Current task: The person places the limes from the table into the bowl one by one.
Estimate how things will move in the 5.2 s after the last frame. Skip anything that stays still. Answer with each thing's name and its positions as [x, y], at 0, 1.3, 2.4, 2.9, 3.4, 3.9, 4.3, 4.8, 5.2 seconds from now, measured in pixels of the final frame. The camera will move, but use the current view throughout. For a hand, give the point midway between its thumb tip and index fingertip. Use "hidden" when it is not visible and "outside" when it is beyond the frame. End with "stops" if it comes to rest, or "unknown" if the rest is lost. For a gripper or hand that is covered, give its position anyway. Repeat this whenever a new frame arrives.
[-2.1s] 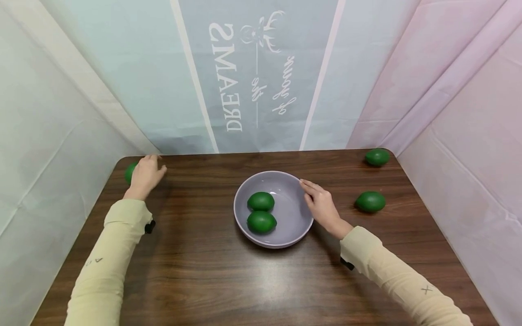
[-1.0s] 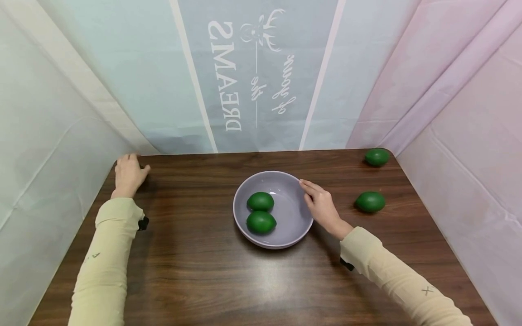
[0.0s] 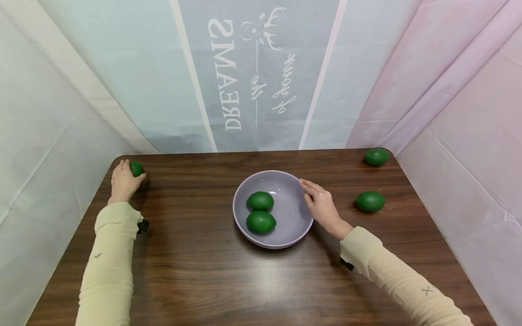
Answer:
green lime: [135, 169] [137, 170] [147, 176] [147, 177] [147, 175] [151, 170] [155, 168] [161, 166] [167, 164]
left hand: [134, 166] [139, 168] [149, 175] [149, 176] [150, 175] [154, 170] [159, 168] [165, 165] [171, 164]

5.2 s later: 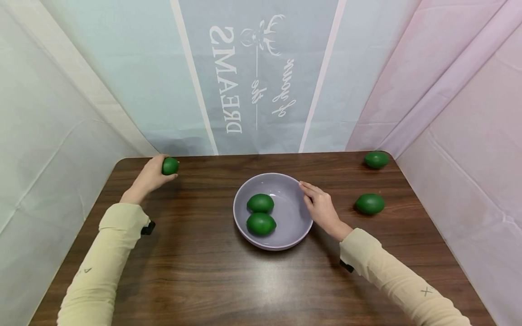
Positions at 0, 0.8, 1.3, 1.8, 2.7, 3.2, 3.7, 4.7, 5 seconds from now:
green lime: [169, 166] [181, 165] [188, 165] [196, 165] [214, 171] [225, 175] [236, 182] [252, 198] [253, 200]
left hand: [173, 166] [186, 164] unknown

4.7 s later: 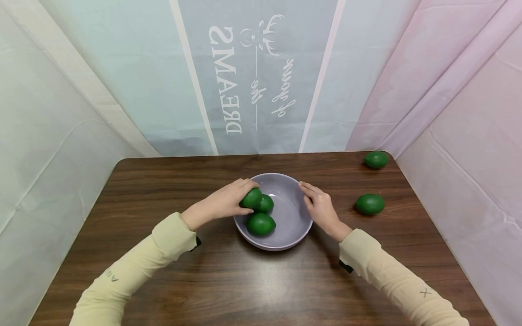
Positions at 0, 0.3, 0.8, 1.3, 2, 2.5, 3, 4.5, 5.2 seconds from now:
green lime: [251, 198] [252, 200] [254, 204] [257, 207] [262, 213] [255, 214] stops
left hand: [260, 201] [261, 202] [263, 206] [264, 209] [263, 206] [259, 197] [252, 192] [248, 192] [248, 192]

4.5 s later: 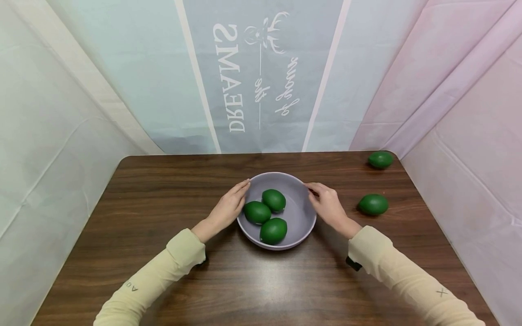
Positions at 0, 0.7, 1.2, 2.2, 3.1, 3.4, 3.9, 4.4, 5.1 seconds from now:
green lime: [374, 205] [374, 205] [374, 205] [374, 205] [374, 205] [374, 205] [371, 206] [370, 205] [361, 202]
right hand: [310, 189] [321, 196] [332, 200] [353, 199] [366, 200] [368, 201] [368, 203] [368, 202] [359, 201]

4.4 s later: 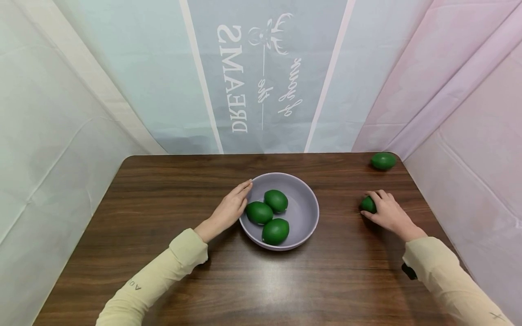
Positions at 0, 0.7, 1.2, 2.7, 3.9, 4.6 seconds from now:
green lime: [373, 206] [364, 203] [357, 201] [333, 193] [310, 201] [301, 208]
right hand: [370, 203] [361, 202] [353, 199] [327, 195] [304, 205] [296, 213]

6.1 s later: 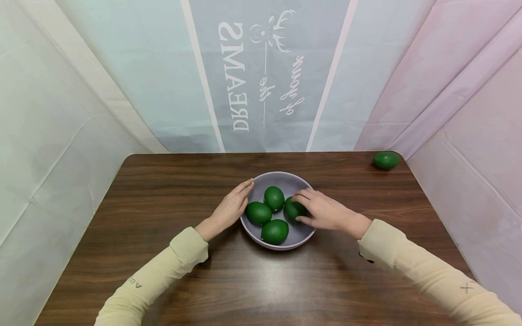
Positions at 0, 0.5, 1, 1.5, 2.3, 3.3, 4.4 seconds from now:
right hand: [298, 212] [307, 204] [316, 199] [328, 192] [348, 182] [364, 174] [382, 162]

